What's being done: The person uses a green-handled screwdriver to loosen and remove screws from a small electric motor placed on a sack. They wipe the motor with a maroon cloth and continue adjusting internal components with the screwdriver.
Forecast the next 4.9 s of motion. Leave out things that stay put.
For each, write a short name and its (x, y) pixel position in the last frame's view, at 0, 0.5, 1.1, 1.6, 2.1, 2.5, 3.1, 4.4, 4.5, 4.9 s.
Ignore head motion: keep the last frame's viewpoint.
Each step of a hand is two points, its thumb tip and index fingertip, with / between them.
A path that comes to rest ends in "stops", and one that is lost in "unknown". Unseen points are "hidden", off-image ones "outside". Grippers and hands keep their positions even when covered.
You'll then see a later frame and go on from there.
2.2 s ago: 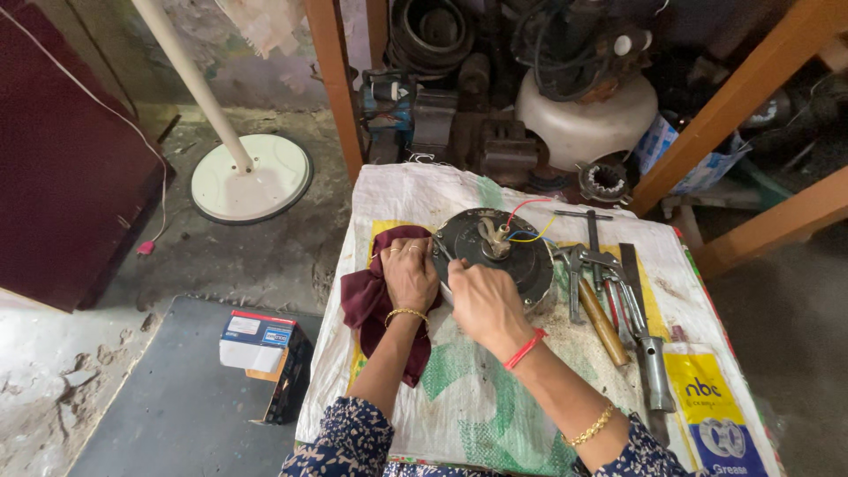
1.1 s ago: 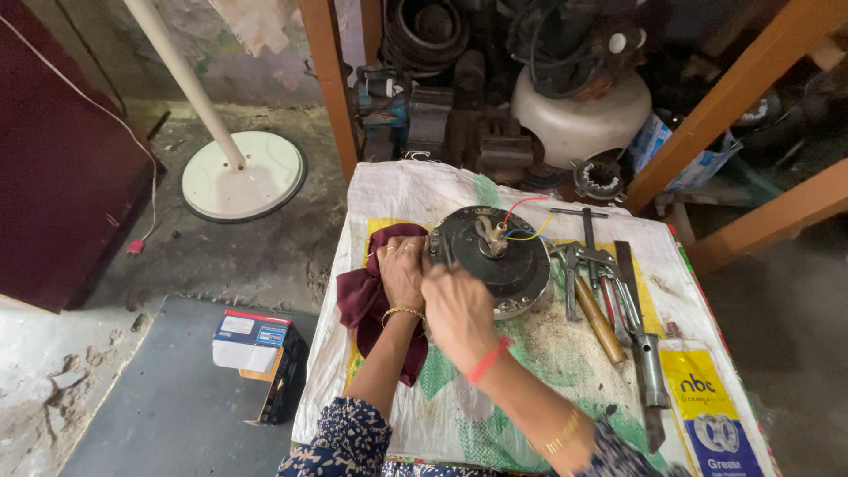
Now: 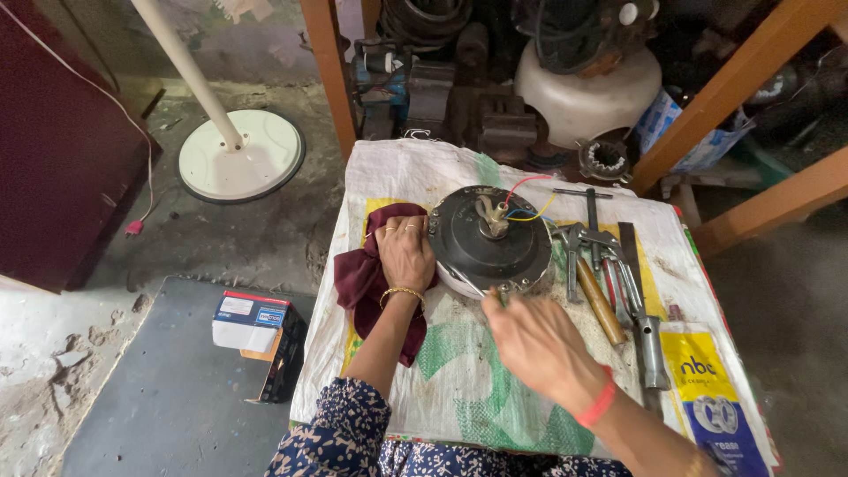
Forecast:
green-handled screwdriver: (486, 298) (487, 291) (490, 298) (493, 301) (509, 311) (592, 302) (601, 299) (504, 310) (499, 301) (498, 296)
left hand: (425, 225)/(424, 220) (424, 227)/(426, 220) (426, 226)/(427, 221) (426, 226)/(426, 222) (424, 199)/(415, 210) (471, 183)/(464, 184) (439, 190)/(438, 211) (431, 221)/(428, 225) stops
right hand: (509, 317)/(495, 292) (509, 312)/(497, 287) (518, 317)/(499, 290) (513, 316)/(502, 300) (523, 339)/(527, 320) (586, 325)/(598, 316) (603, 326)/(608, 314) (519, 326)/(521, 316) (510, 316)/(517, 307) (516, 317)/(511, 300)

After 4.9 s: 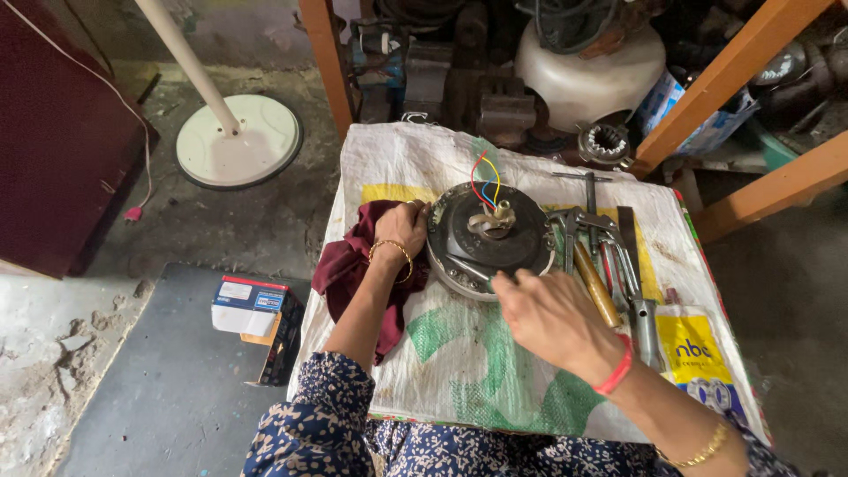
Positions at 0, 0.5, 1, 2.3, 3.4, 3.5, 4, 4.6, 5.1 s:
green-handled screwdriver: (493, 280) (482, 274) (477, 275) (481, 308) (497, 302) (478, 279) (474, 278) (586, 311) hidden
maroon cloth: (362, 274) (362, 274) (362, 274) (362, 274) (362, 274) (362, 274) (362, 274) (364, 283) (414, 281)
left hand: (428, 205)/(426, 210) (427, 205)/(425, 212) (427, 206)/(425, 211) (430, 207)/(426, 214) (430, 208)/(426, 215) (432, 208)/(426, 215) (431, 209)/(427, 216) (420, 227)/(403, 199) (450, 237)/(433, 216)
right hand: (511, 300)/(505, 283) (499, 292)/(494, 282) (498, 291)/(489, 281) (507, 333)/(495, 306) (521, 324)/(507, 301) (500, 298)/(489, 284) (495, 294)/(487, 282) (581, 324)/(603, 304) (548, 281)/(560, 263)

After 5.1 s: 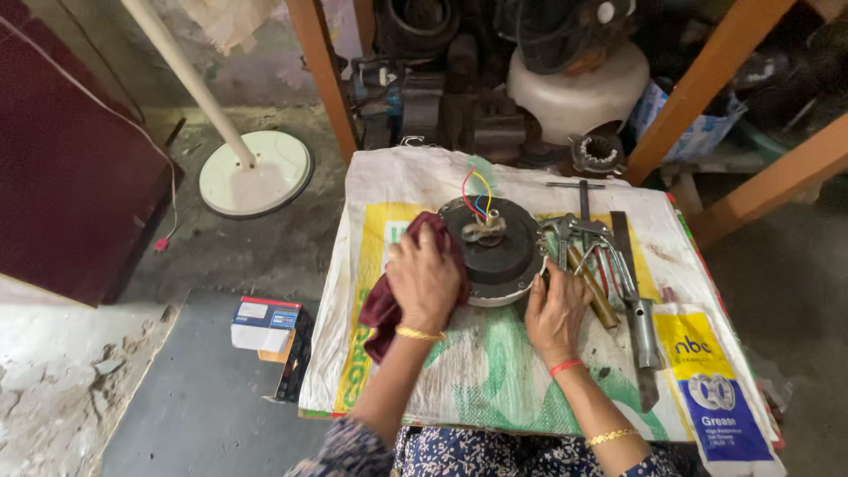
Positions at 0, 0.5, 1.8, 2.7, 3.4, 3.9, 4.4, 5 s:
green-handled screwdriver: hidden hidden (573, 309) (573, 309) (573, 309) (573, 309) (573, 309) (589, 316)
maroon cloth: (404, 285) (389, 223) (433, 315) (570, 251) (600, 253) (533, 218) (657, 222) (655, 253)
left hand: (439, 245)/(421, 227) (449, 199)/(458, 184) (347, 231)/(372, 236) (433, 225)/(436, 218) (429, 224)/(433, 221) (424, 225)/(427, 216) (427, 228)/(431, 223) (429, 229)/(432, 226)
right hand: (536, 281)/(546, 263) (538, 283)/(541, 268) (411, 267)/(406, 247) (572, 196)/(566, 168) (607, 198)/(606, 167) (507, 197)/(479, 194) (663, 181)/(654, 153) (569, 353)/(595, 321)

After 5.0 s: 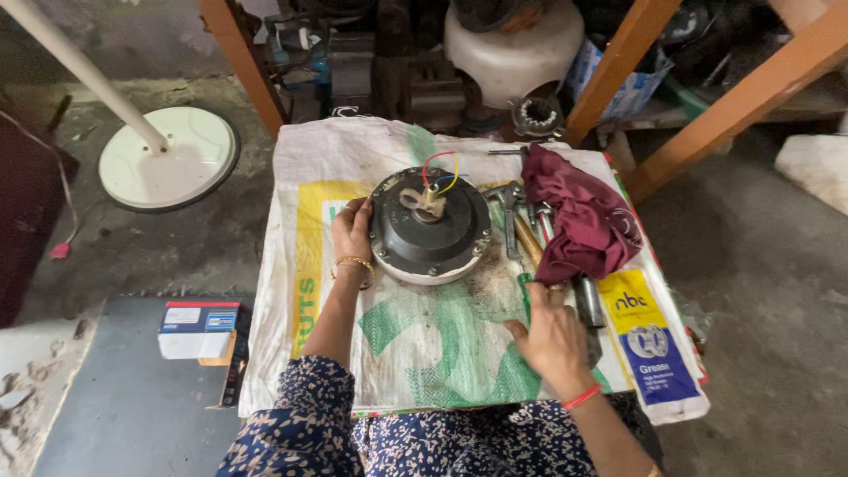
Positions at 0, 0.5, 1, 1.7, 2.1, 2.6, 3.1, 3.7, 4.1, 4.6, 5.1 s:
green-handled screwdriver: (525, 286) (585, 301) (580, 313) (484, 253) (458, 257) (462, 263) (464, 259) (454, 247) (469, 254) (449, 283) (456, 278)
left hand: (366, 204)/(371, 201) (380, 230)/(349, 234) (374, 209)/(372, 198) (373, 211)/(371, 206) stops
right hand: (513, 318)/(536, 285) (583, 274)/(589, 261) (568, 231)/(566, 215) (545, 176)/(520, 191) (548, 175)/(518, 193) (535, 185)/(510, 203) (497, 179)/(488, 209) (500, 183)/(513, 215) (470, 196)/(506, 187) (462, 235)/(474, 192) (462, 240)/(473, 200)

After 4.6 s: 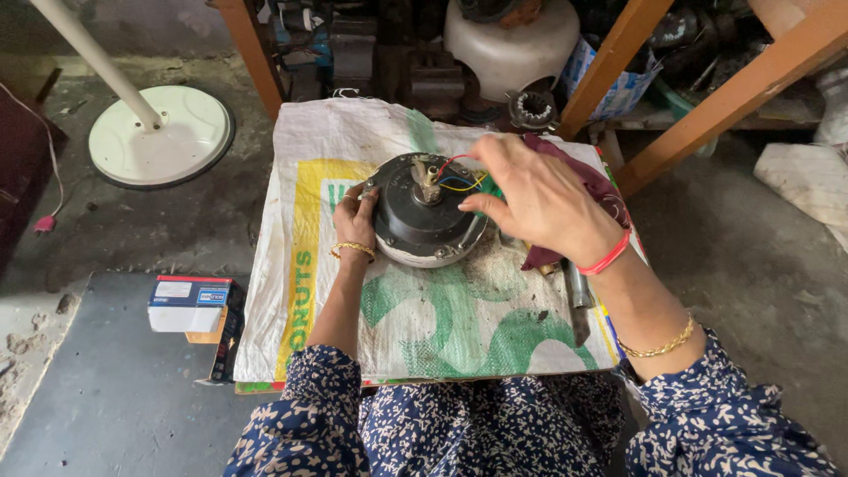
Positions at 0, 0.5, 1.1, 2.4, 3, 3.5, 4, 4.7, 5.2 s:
right hand: (470, 205)/(483, 163) (470, 210)/(482, 171) (470, 193)/(494, 160) (490, 206)/(483, 170) (471, 211)/(488, 163) (476, 208)/(491, 156) (475, 205)/(487, 153) (468, 207)/(490, 153) (488, 209)/(476, 174)

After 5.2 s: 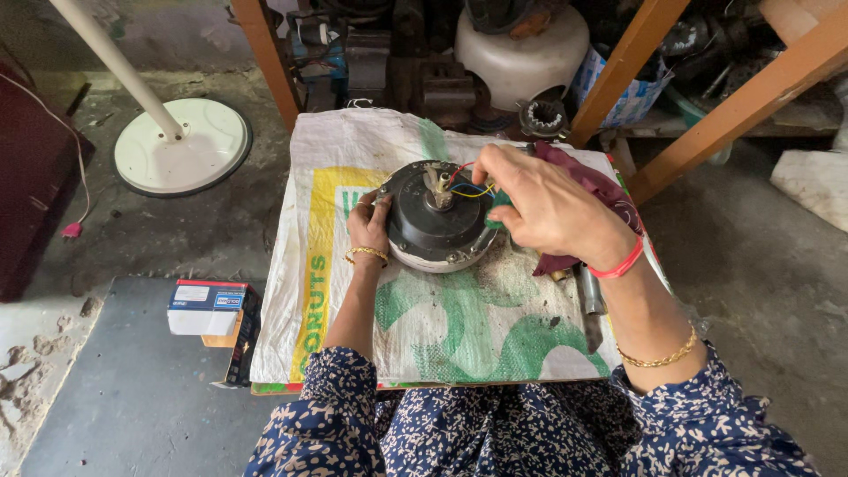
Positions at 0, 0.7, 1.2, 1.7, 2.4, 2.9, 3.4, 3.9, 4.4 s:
green-handled screwdriver: (494, 217) (494, 214) (494, 208) (496, 213) (495, 196) (501, 205) stops
left hand: (386, 195)/(382, 188) (384, 197)/(382, 190) (384, 198)/(381, 191) (385, 199)/(381, 192) (384, 196)/(380, 190) (494, 232)/(491, 217) (488, 226)/(489, 221) (491, 235)/(476, 232) (494, 232)/(486, 223)
right hand: (499, 213)/(487, 178) (487, 192)/(499, 163) (497, 212)/(489, 176) (495, 189)/(506, 160) (464, 198)/(489, 160) (488, 177)/(497, 146) (482, 188)/(494, 159) (501, 184)/(489, 153) (498, 189)/(487, 149)

